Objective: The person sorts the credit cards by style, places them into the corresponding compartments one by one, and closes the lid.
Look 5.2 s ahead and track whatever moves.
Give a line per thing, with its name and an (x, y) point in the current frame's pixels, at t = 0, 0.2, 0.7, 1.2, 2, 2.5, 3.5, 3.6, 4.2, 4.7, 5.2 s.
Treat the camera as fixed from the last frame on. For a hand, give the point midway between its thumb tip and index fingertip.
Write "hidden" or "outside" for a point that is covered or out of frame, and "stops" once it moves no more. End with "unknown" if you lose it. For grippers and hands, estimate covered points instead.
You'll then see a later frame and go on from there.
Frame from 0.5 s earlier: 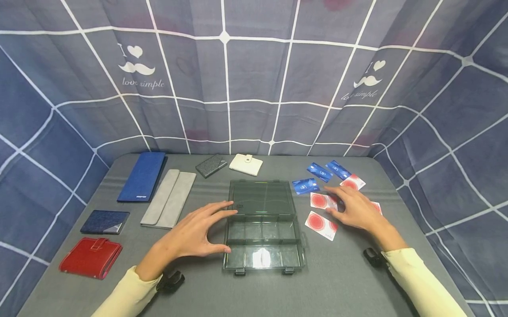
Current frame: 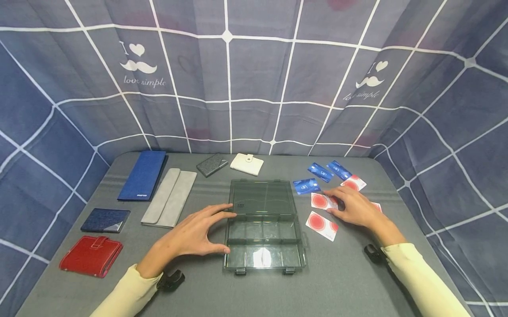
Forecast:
red and white card: (324, 202) (325, 202) (326, 204) (319, 203) (283, 221) (283, 225) (282, 225) (280, 229) stops
right hand: (327, 203) (327, 204) (328, 207) (320, 207) (284, 223) (283, 228) (284, 227) (284, 226) (298, 215) (314, 216) (323, 228)

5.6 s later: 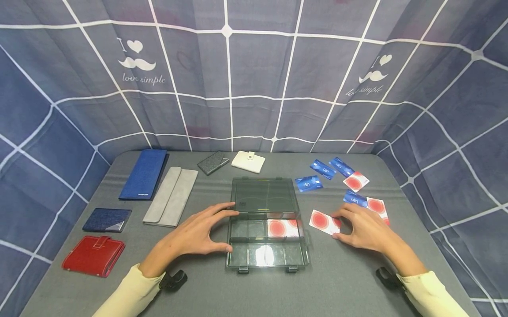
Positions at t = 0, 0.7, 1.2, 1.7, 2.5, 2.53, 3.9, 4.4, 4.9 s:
red and white card: (325, 223) (326, 224) (326, 214) (306, 215) (286, 225) (286, 225) (282, 228) stops
right hand: (334, 229) (337, 230) (337, 221) (318, 220) (296, 228) (296, 228) (307, 222) (334, 208) (363, 206)

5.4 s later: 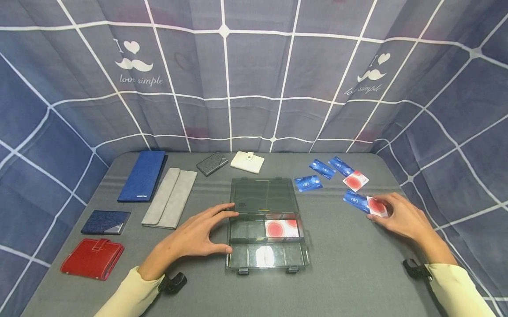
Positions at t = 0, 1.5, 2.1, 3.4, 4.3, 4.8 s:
red and white card: (378, 208) (385, 207) (367, 200) (296, 219) (285, 224) (285, 224)
right hand: (372, 210) (390, 213) (372, 206) (300, 223) (290, 227) (291, 228)

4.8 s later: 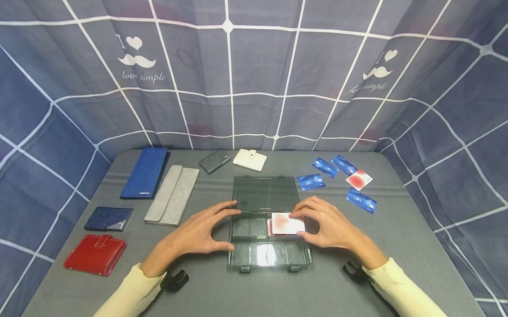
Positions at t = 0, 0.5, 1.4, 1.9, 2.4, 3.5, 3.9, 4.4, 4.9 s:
blue VIP card: (362, 201) (362, 201) (362, 201) (362, 201) (362, 200) (330, 208) (308, 230) (294, 249) (288, 252)
right hand: (294, 227) (295, 226) (344, 200) (363, 203) (369, 206) (339, 212) (317, 233) (302, 251) (296, 254)

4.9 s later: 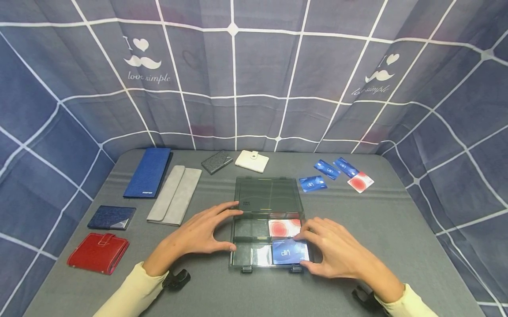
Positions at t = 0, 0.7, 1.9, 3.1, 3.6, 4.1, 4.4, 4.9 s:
blue VIP card: (313, 184) (313, 184) (313, 184) (313, 183) (314, 186) (317, 190) (318, 192) (320, 195)
right hand: (298, 254) (297, 257) (313, 214) (316, 184) (318, 187) (321, 192) (322, 193) (324, 198)

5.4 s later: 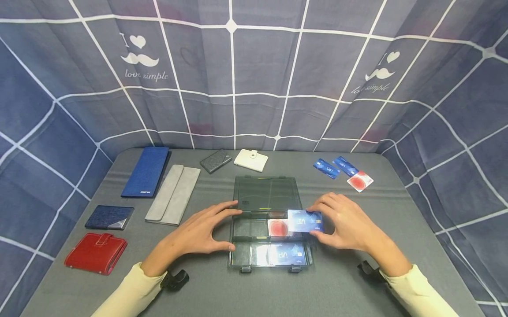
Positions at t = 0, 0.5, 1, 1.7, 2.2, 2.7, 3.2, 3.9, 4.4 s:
blue VIP card: (305, 221) (295, 248) (293, 251) (289, 253) stops
right hand: (310, 224) (299, 250) (295, 255) (292, 259) (296, 257) (317, 219) (332, 186) (330, 172) (332, 172)

